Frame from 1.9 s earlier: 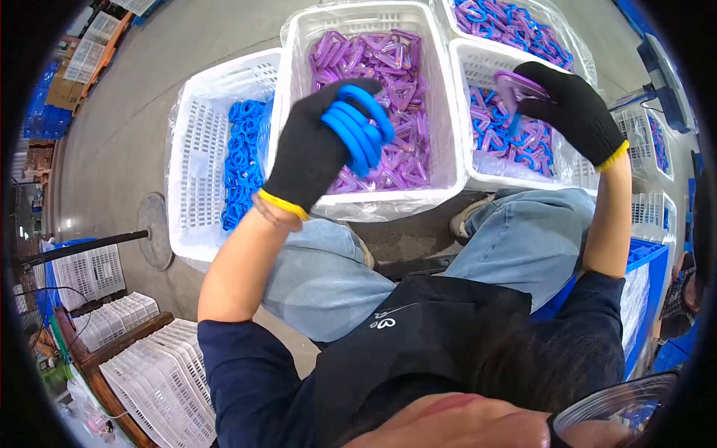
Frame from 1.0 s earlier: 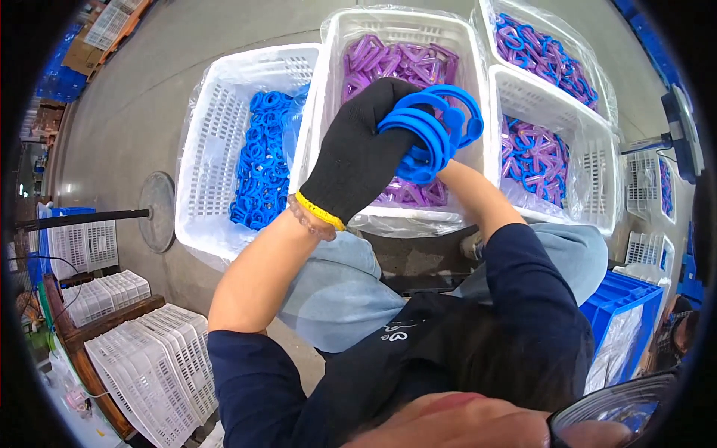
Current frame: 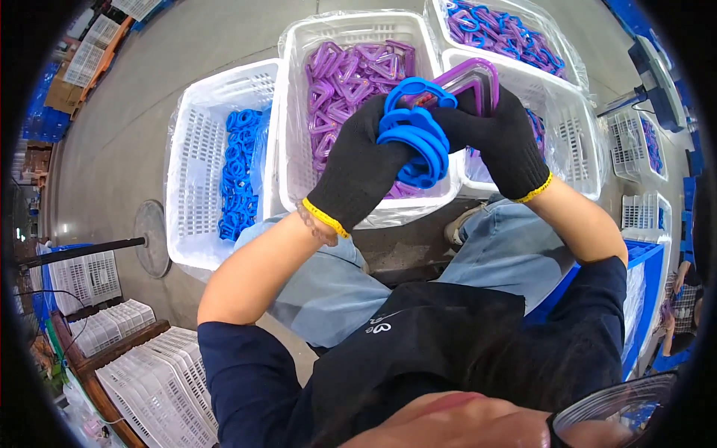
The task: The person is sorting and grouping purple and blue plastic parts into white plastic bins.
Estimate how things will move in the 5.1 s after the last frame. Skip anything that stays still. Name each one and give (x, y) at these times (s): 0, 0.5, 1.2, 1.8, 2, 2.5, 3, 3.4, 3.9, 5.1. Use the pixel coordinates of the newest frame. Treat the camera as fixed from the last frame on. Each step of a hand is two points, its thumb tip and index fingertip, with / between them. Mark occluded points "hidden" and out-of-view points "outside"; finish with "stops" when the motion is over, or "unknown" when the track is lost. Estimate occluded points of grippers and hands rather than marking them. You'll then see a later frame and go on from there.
bunch of blue plastic rings: (416, 132) (418, 168) (404, 172) (323, 137) (363, 123) (353, 117) (366, 110) (368, 102) (393, 137) (362, 124)
purple plastic triangle: (467, 87) (465, 113) (435, 166) hidden hidden hidden hidden hidden hidden hidden
left hand: (402, 135)/(418, 110) (414, 148)/(423, 116) (425, 141)/(420, 122) (316, 125)/(326, 109) (352, 114)/(358, 100) (343, 115)/(361, 91) (350, 107)/(362, 84) (352, 102)/(362, 79) (396, 123)/(395, 103) (357, 115)/(361, 103)
right hand: (438, 119)/(437, 111) (440, 154)/(444, 140) (445, 138)/(436, 116) (416, 132)/(408, 113) (400, 157)/(396, 153) (407, 180)/(402, 167) (380, 151)/(378, 144) (396, 144)/(386, 128) (430, 125)/(424, 79) (398, 155)/(384, 140)

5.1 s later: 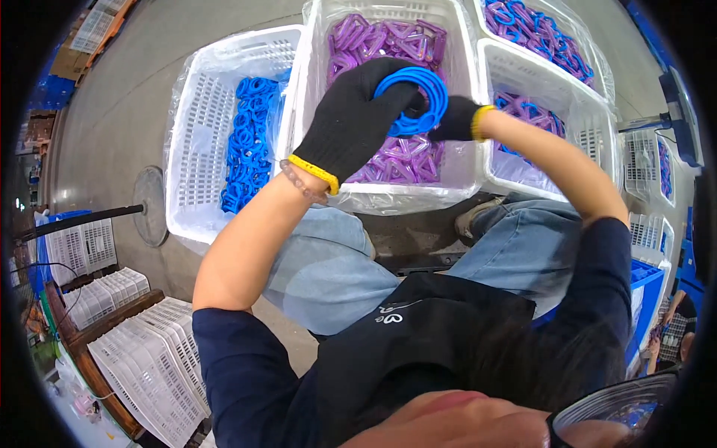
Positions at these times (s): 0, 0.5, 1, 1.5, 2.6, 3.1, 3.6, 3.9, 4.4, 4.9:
bunch of blue plastic rings: (413, 101) (433, 82) (439, 88) (424, 63) (465, 153) (456, 167) (443, 126) (463, 149) (407, 94) (426, 79)
purple plastic triangle: hidden hidden hidden (415, 129) (516, 99) (513, 124) (491, 164) (486, 147) hidden hidden
left hand: (411, 91)/(414, 78) (419, 76)/(428, 63) (442, 97)/(448, 80) (415, 90)/(430, 65) (455, 131)/(477, 93) (466, 144)/(473, 117) (459, 103)/(456, 104) (467, 122)/(471, 106) (408, 78)/(412, 80) (415, 78)/(415, 67)
right hand: (430, 137)/(418, 119) (417, 167)/(415, 154) (413, 180)/(405, 159) (411, 145)/(422, 137) (490, 132)/(493, 111) (488, 157)/(491, 123) (537, 218)/(501, 145) (510, 122)/(503, 100) (484, 111)/(482, 91) (390, 169)/(389, 150)

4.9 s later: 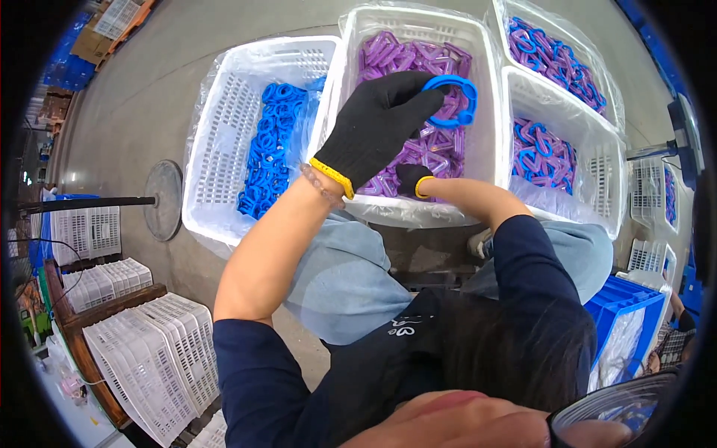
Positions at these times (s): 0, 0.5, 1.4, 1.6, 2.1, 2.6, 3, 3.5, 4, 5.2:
bunch of blue plastic rings: (450, 102) (447, 83) (477, 115) (486, 145) (477, 119) (559, 116) hidden hidden hidden hidden
purple plastic triangle: hidden hidden (516, 113) (518, 127) (462, 157) (549, 135) hidden hidden hidden hidden
left hand: (442, 100)/(439, 90) (453, 92)/(447, 70) (458, 126)/(473, 95) (471, 130)/(487, 105) (471, 104)/(464, 107) (475, 133)/(490, 112) (502, 334)/(537, 304) (270, 120)/(272, 113) (250, 189)/(247, 185) (250, 203)/(247, 207)
right hand: (399, 187)/(398, 169) (424, 197)/(424, 182) (499, 122)/(494, 102) (500, 142)/(493, 114) (543, 223)/(510, 159) (567, 113)/(570, 104) (477, 123)/(475, 108) (469, 174)/(453, 149) (469, 171)/(463, 163) (458, 183)/(448, 168)

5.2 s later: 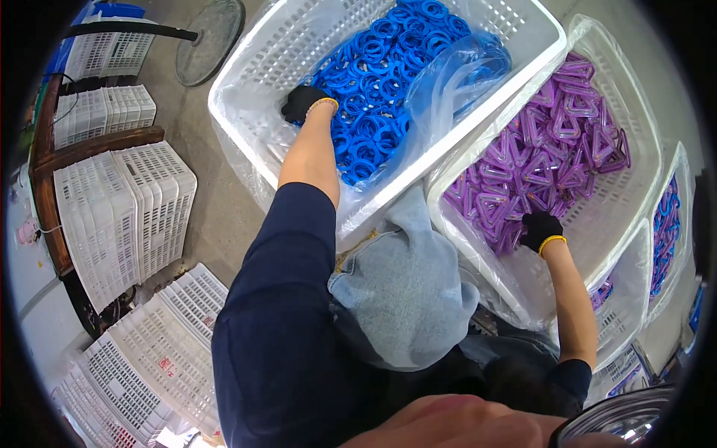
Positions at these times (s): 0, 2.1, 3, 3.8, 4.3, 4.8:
bunch of blue plastic rings: hidden (423, 11) (620, 389) (588, 408) (586, 400) (624, 283)
purple plastic triangle: hidden (599, 335) (625, 412) (614, 413) (594, 406) (621, 355)
left hand: (311, 96)/(304, 98) (381, 11)/(392, 3) (617, 392)/(617, 393) (603, 405)/(627, 397) (606, 394)/(624, 390) (651, 282)/(651, 269)
right hand: (521, 242)/(525, 220) (603, 329)/(609, 314) (625, 418)/(636, 393) (605, 414)/(618, 404) (611, 407)/(625, 388) (643, 359)/(651, 346)

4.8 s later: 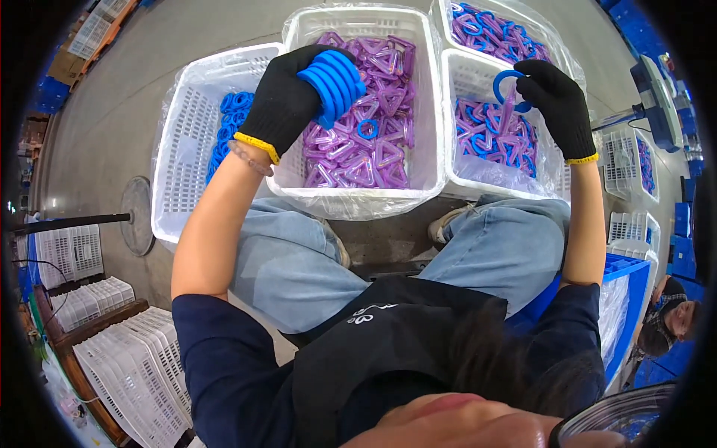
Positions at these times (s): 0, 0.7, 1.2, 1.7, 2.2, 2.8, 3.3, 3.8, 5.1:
bunch of blue plastic rings: (333, 86) (303, 76) (307, 67) (306, 68) (316, 68) (309, 71) (359, 132) (355, 134) (359, 111)
purple plastic triangle: hidden hidden hidden hidden hidden hidden (434, 123) (417, 105) (495, 77)
blue plastic ring: (367, 130) (367, 130) (373, 134) (377, 138) (380, 140) (361, 137) (484, 103) (503, 118) (412, 82)
left hand: (326, 63)/(349, 58) (304, 62)/(325, 54) (300, 68)/(307, 55) (287, 44)/(312, 33) (302, 41)/(329, 32) (313, 53)/(333, 40) (374, 115)/(419, 88) (388, 120)/(401, 80) (361, 59)/(395, 73)
right hand: (524, 81)/(518, 69) (398, 98)/(394, 93) (372, 131)/(375, 127) (393, 102)/(394, 96) (381, 132)/(380, 121) (365, 136)/(366, 125) (448, 128)/(419, 109) (444, 118)/(434, 96) (510, 71)/(497, 37)

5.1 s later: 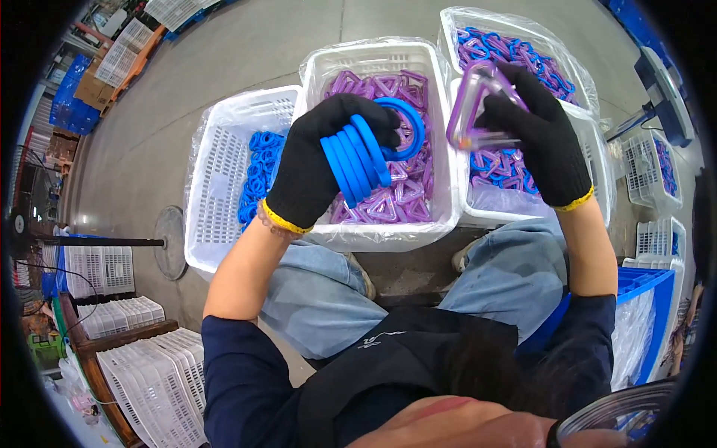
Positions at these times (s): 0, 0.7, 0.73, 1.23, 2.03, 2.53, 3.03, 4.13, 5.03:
bunch of blue plastic rings: (356, 160) (387, 169) (387, 168) (389, 171) (379, 172) (383, 156) (349, 120) (374, 137) (401, 194)
purple plastic triangle: (484, 109) (450, 132) (448, 131) (449, 156) (458, 163) (483, 104) hidden hidden hidden
purple plastic triangle: hidden hidden hidden hidden hidden hidden hidden (438, 121) (447, 152)
blue plastic ring: (400, 129) (434, 116) (432, 115) (427, 144) (422, 153) (474, 123) hidden hidden hidden
left hand: (353, 113)/(387, 120) (376, 122)/(387, 114) (378, 126)/(387, 117) (396, 147)/(405, 115) (388, 143)/(404, 134) (380, 140)/(399, 130) (338, 123)/(353, 108) (355, 125)/(375, 117) (408, 183)/(417, 137)
right hand: (495, 101)/(483, 66) (439, 136)/(441, 87) (439, 136)/(442, 84) (443, 148)/(432, 115) (452, 164)/(446, 123) (485, 130)/(482, 106) (422, 164)/(412, 149) (431, 108)/(421, 96) (427, 175)/(429, 150)

